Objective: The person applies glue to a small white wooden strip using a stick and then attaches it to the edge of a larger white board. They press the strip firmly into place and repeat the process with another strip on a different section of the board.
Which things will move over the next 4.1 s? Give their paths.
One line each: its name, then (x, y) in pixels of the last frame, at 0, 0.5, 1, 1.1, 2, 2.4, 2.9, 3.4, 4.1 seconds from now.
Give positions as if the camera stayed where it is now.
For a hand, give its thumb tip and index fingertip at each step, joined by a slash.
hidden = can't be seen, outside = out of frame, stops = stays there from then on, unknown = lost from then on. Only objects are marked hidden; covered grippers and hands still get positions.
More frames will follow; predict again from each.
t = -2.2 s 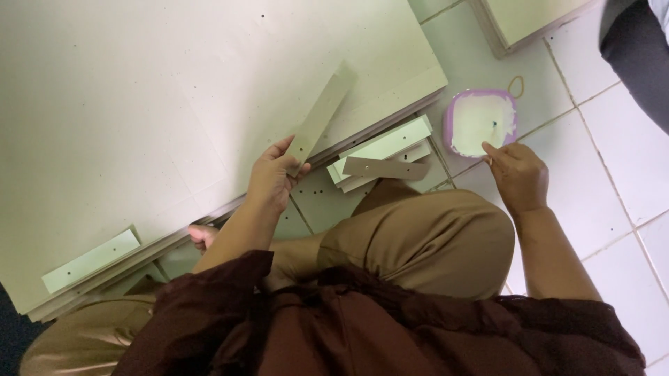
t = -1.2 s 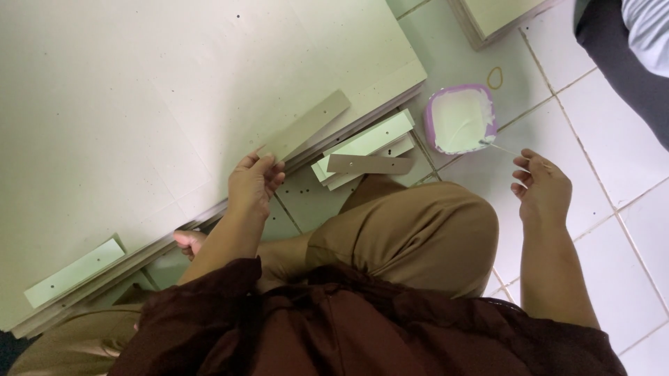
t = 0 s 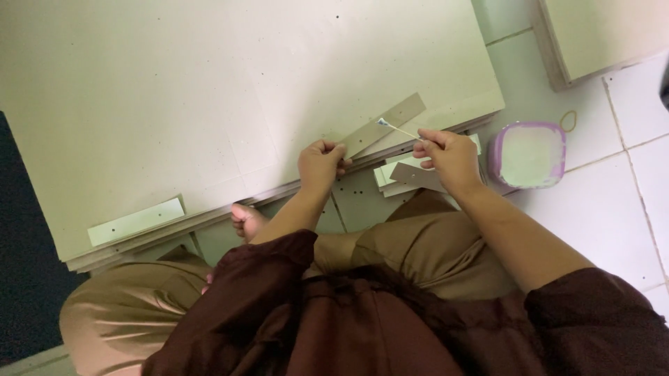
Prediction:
thin glue stick with blue tip: (403, 132) (407, 127) (378, 146) (396, 135) (402, 143) (381, 146) (384, 147) (380, 150) (389, 144)
right hand: (427, 144)/(420, 131) (424, 140)/(425, 139) (396, 156)/(395, 154) (411, 147)/(412, 146) (410, 156)/(416, 155) (397, 160)/(398, 157) (401, 156)/(400, 155) (399, 156)/(397, 155) (404, 155)/(405, 155)

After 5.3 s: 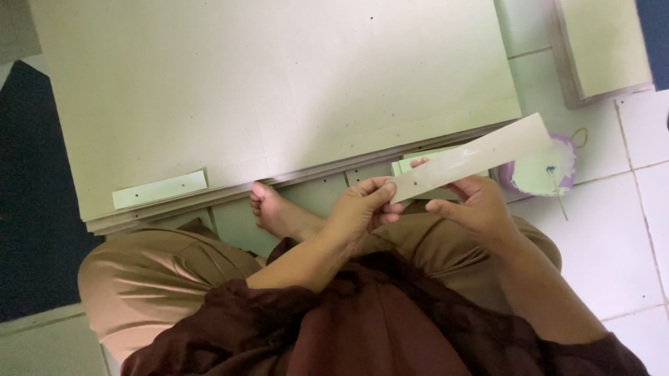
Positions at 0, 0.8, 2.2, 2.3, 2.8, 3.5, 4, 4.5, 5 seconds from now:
small white cardboard strip with two holes: (467, 160) (415, 141) (487, 100) (472, 100) (455, 74) (433, 83) (421, 78) (379, 71) (391, 69)
large off-white cardboard sheet: (277, 84) (277, 84) (291, 93) (291, 93) (283, 88) (277, 86) (291, 82) (287, 75) (298, 76)
left hand: (393, 185)/(398, 182) (329, 167)/(326, 176) (274, 165)/(282, 178) (269, 164)/(283, 184) (285, 156)/(288, 156) (322, 145)/(313, 145) (317, 149)/(314, 156) (311, 159)/(279, 185) (358, 135)/(349, 122)
right hand: (413, 206)/(418, 167) (437, 147)/(436, 123) (479, 113)/(489, 106) (467, 117)/(473, 110) (452, 111)/(450, 106) (431, 115)/(430, 110) (423, 118)/(421, 109) (377, 118)/(377, 110) (391, 114)/(385, 115)

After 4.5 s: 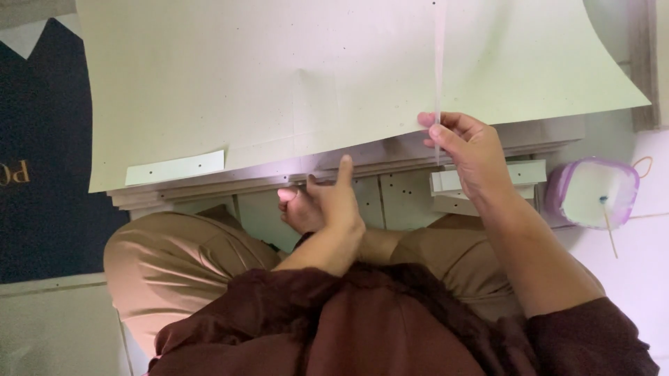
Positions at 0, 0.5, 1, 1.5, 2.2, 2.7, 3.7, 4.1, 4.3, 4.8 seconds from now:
small white cardboard strip with two holes: (439, 75) (453, 75) (448, 97) (389, 119) (447, 81) (411, 114) (384, 124) (451, 85) (440, 83) (449, 84)
large off-white cardboard sheet: (340, 71) (347, 71) (350, 79) (343, 84) (347, 83) (347, 84) (342, 89) (348, 84) stops
left hand: (345, 158)/(306, 179) (398, 138)/(390, 123) (388, 142)/(389, 149) (391, 150)/(390, 157) (399, 150)/(397, 158) (388, 159)/(390, 168) (392, 166)/(391, 175) (396, 157)/(395, 147) (405, 150)/(392, 137) (402, 152)/(385, 138)
right hand: (429, 128)/(428, 117) (445, 124)/(436, 124) (452, 149)/(443, 135) (396, 154)/(405, 138) (444, 128)/(437, 124) (413, 159)/(410, 148) (392, 167)/(398, 146) (445, 131)/(437, 124) (437, 137)/(431, 130) (445, 130)/(439, 124)

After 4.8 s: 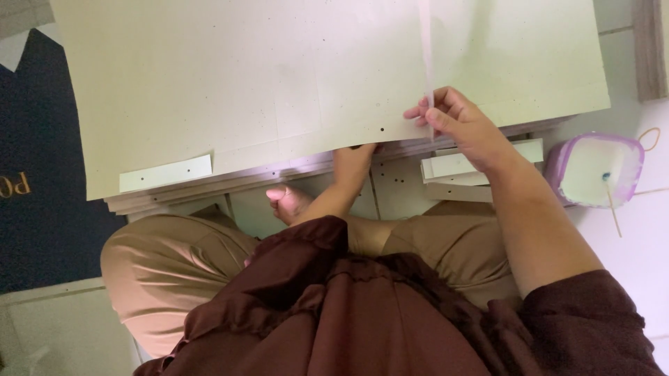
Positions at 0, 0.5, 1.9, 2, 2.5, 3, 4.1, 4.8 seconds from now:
small white cardboard strip with two holes: (429, 63) (467, 84) (429, 88) (419, 92) (462, 75) (450, 75) (405, 140) (400, 142)
large off-white cardboard sheet: (332, 73) (330, 71) (328, 77) (329, 77) (331, 78) (332, 76) (316, 92) (317, 100)
left hand: (388, 138)/(372, 124) (425, 128)/(429, 124) (425, 145)/(426, 159) (423, 143)/(428, 156) (432, 140)/(435, 145) (427, 141)/(425, 136) (375, 160)/(373, 144) (368, 152)/(372, 148)
right hand: (427, 112)/(422, 105) (461, 109)/(461, 101) (436, 132)/(439, 119) (428, 140)/(439, 121) (460, 111)/(454, 102) (450, 123)/(457, 102) (423, 153)/(423, 124) (420, 152)/(418, 127)

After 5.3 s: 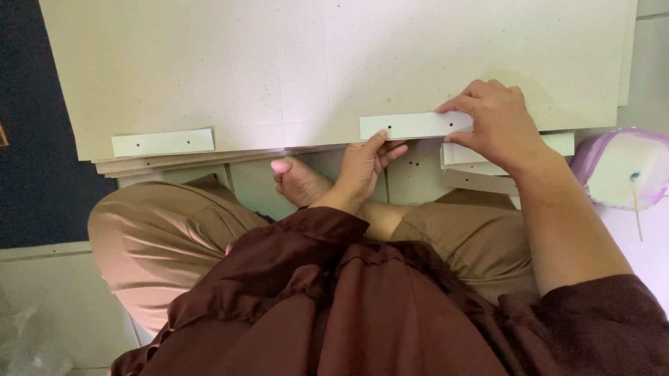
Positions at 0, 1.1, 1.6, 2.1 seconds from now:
right hand: (446, 136)/(444, 111) (446, 136)/(444, 115) (445, 137)/(442, 114) (460, 139)/(454, 110)

